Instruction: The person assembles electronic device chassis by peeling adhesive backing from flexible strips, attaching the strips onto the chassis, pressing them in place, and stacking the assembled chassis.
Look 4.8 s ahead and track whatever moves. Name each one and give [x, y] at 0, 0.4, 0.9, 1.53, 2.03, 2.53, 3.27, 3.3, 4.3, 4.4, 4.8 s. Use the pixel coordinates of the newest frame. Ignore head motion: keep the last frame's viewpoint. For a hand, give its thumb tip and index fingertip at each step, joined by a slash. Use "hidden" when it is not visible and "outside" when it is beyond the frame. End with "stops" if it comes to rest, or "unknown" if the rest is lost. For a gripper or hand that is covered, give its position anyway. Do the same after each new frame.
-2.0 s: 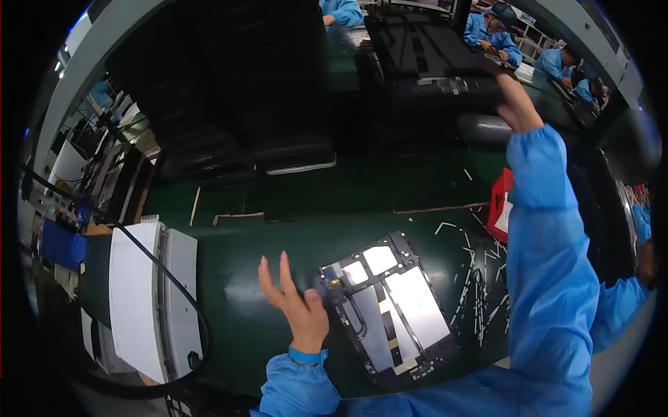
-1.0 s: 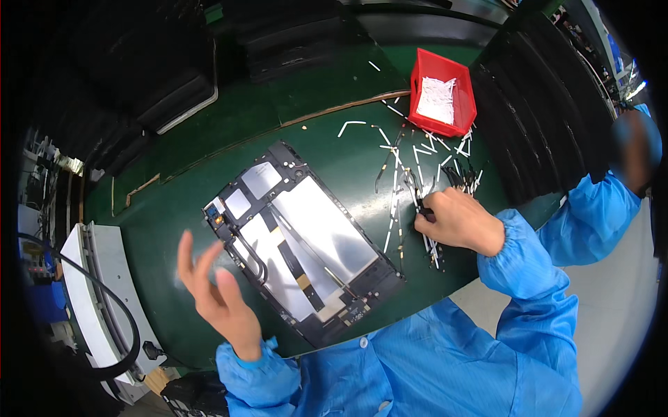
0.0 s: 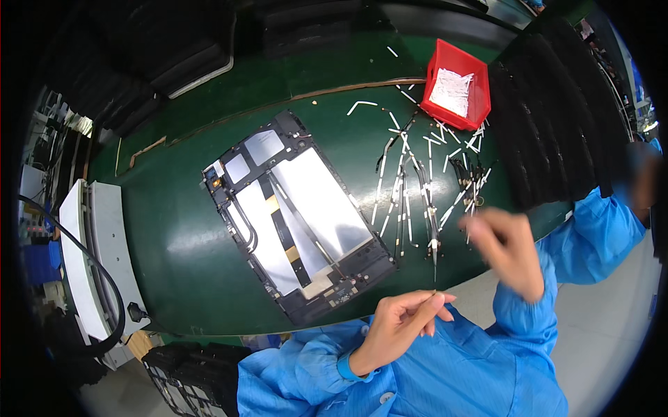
thin black flexible strip: [434, 255] [452, 285] [332, 257] [306, 229] [278, 233] [284, 229] [284, 231] [287, 233] [261, 346] [273, 342] [296, 349]
white adhesive backing strip: hidden hidden hidden hidden hidden hidden hidden hidden hidden [274, 340] [296, 350]
small black pry tool: [419, 217] [379, 245] [324, 278] [300, 291] [296, 292] [301, 292] [300, 291] [300, 292] [304, 318] [305, 320] [307, 331]
left hand: [437, 295]/[450, 302] [379, 351]/[385, 340] [257, 323]/[286, 303] [289, 297]/[276, 290] [280, 296]/[270, 289] [288, 296]/[272, 289] [284, 296]/[273, 290] [285, 297]/[272, 290] [287, 296]/[277, 285] [286, 298]/[279, 289] [294, 330]/[284, 310]
right hand: [468, 229]/[468, 229] [403, 322]/[403, 311] [306, 283]/[308, 272] [303, 296]/[301, 283] [306, 296]/[296, 283] [306, 298]/[295, 282] [304, 295]/[294, 283] [303, 296]/[294, 283] [296, 311]/[279, 298] [296, 313]/[281, 297] [300, 316]/[283, 309]

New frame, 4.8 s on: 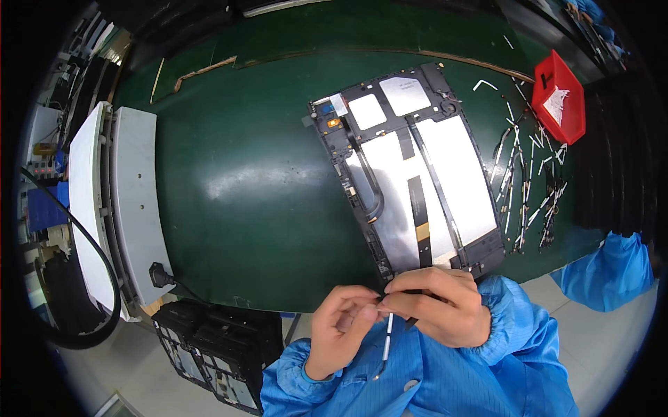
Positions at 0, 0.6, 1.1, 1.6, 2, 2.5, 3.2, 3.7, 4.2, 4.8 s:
thin black flexible strip: [387, 339] [390, 286] [382, 267] [426, 244] [391, 265] [396, 256] [395, 231] [397, 231] [395, 194] [394, 204]
white adhesive backing strip: [387, 341] [532, 238] [593, 153] hidden hidden hidden hidden hidden hidden hidden
small black pry tool: [411, 321] [435, 308] hidden hidden hidden hidden hidden hidden hidden hidden
left hand: [380, 316]/[371, 291] [394, 314]/[391, 298] [395, 287]/[392, 283] [427, 270]/[407, 208] [396, 253]/[392, 249] [400, 243]/[390, 236] [395, 216]/[391, 212] [401, 215]/[392, 215] [403, 308]/[389, 231] [386, 214]/[378, 162]
right hand: [398, 302]/[389, 296] [403, 310]/[398, 294] [602, 153]/[606, 144] [533, 230]/[527, 219] [421, 286]/[412, 270] [421, 287]/[406, 269] [418, 291]/[404, 276] [420, 293]/[405, 275] [417, 293]/[410, 276] [411, 336]/[415, 276]

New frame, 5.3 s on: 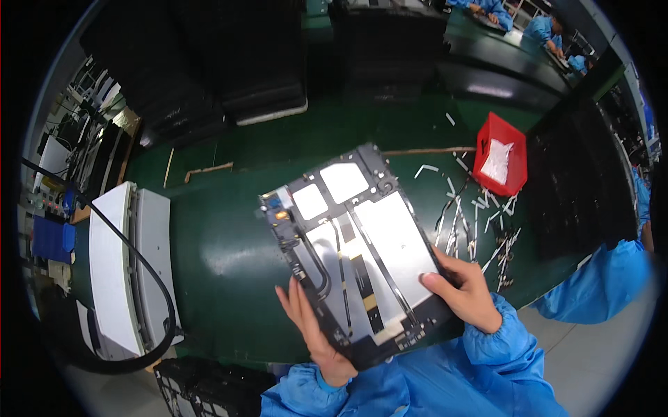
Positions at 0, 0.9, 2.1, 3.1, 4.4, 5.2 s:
black chassis with silver panels: [356, 255] outside hidden hidden hidden hidden
thin black flexible strip: [342, 276] outside hidden hidden hidden hidden
thin black flexible strip: hidden hidden [458, 263] [440, 337] [397, 298] [370, 274]
small black pry tool: hidden hidden [463, 288] [477, 333] hidden [367, 323]
left hand: [330, 345]/[299, 284] [310, 260]/[323, 250] [321, 340]/[325, 335] [434, 331]/[440, 323] [347, 347]/[349, 335] [342, 325]/[340, 315]
right hand: [425, 280]/[425, 247] outside [457, 287]/[465, 288] [459, 343]/[457, 341] [366, 327]/[371, 320] [365, 327]/[364, 317]

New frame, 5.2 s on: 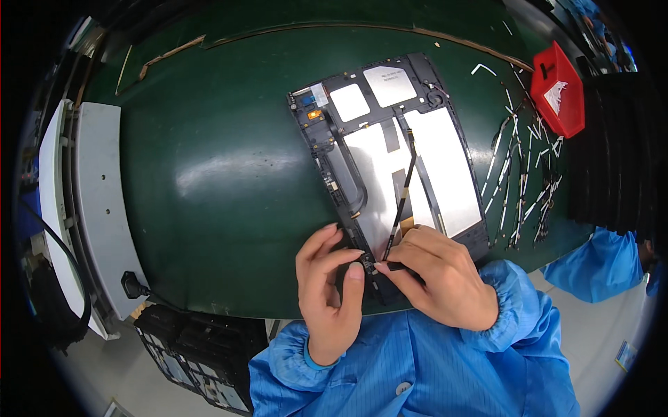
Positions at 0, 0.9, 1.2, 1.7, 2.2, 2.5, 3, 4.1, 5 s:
thin black flexible strip: [405, 193] [411, 203] [396, 199] [380, 197] [369, 289] [370, 285] [363, 305] [372, 261] [378, 247]
white adhesive backing strip: hidden hidden hidden hidden [368, 293] [373, 279] [362, 324] [575, 103] hidden
small black pry tool: [397, 267] [397, 264] [394, 264] [392, 265] [393, 276] [427, 307] [407, 303] hidden hidden
right hand: [393, 271]/[393, 258] [397, 273]/[391, 260] [398, 270]/[389, 257] [396, 269]/[389, 254] [381, 278]/[390, 263] [380, 314]/[379, 300] [386, 298]/[380, 287] [587, 106]/[586, 95] [407, 274]/[394, 257]

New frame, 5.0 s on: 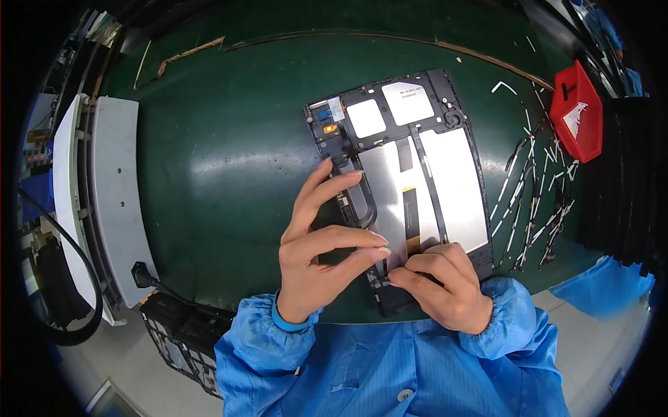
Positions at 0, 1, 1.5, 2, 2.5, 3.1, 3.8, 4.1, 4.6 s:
thin black flexible strip: [384, 261] [390, 242] [391, 238] [392, 201] [387, 203] [387, 203] [392, 213] [388, 209] [394, 205]
left hand: [380, 254]/[378, 241] [385, 230]/[389, 220] [385, 227]/[389, 217] [389, 244]/[378, 184] [393, 251]/[382, 189] [394, 289]/[386, 243] [395, 300]/[385, 247] [413, 307]/[386, 232] [395, 267]/[323, 181]
right hand: [410, 288]/[399, 271] [410, 291]/[398, 275] [411, 290]/[396, 278] [409, 290]/[401, 278] [387, 316]/[393, 257] [454, 195]/[410, 177] [402, 203]/[400, 187] [400, 198]/[396, 182] [486, 214]/[502, 181]

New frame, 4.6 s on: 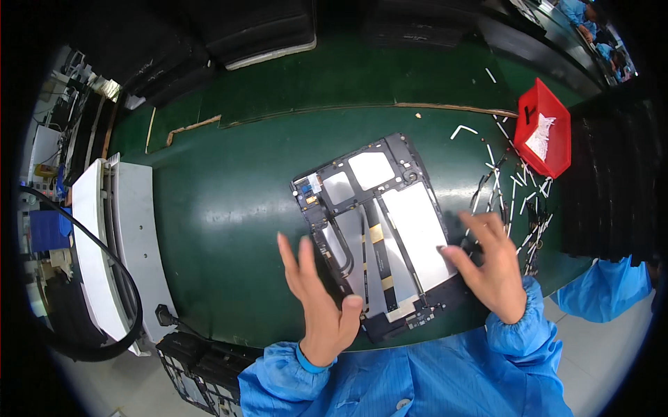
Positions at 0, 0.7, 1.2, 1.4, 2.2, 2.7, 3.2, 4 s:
black chassis with silver panels: [378, 238] [540, 48] outside hidden hidden hidden hidden hidden
thin black flexible strip: [364, 255] [529, 10] hidden hidden hidden hidden hidden hidden
left hand: [368, 303]/[308, 241] [300, 233]/[283, 194] [319, 219]/[307, 195] [319, 224]/[311, 203] unknown
right hand: [452, 249]/[465, 218] [628, 97]/[594, 50] unknown

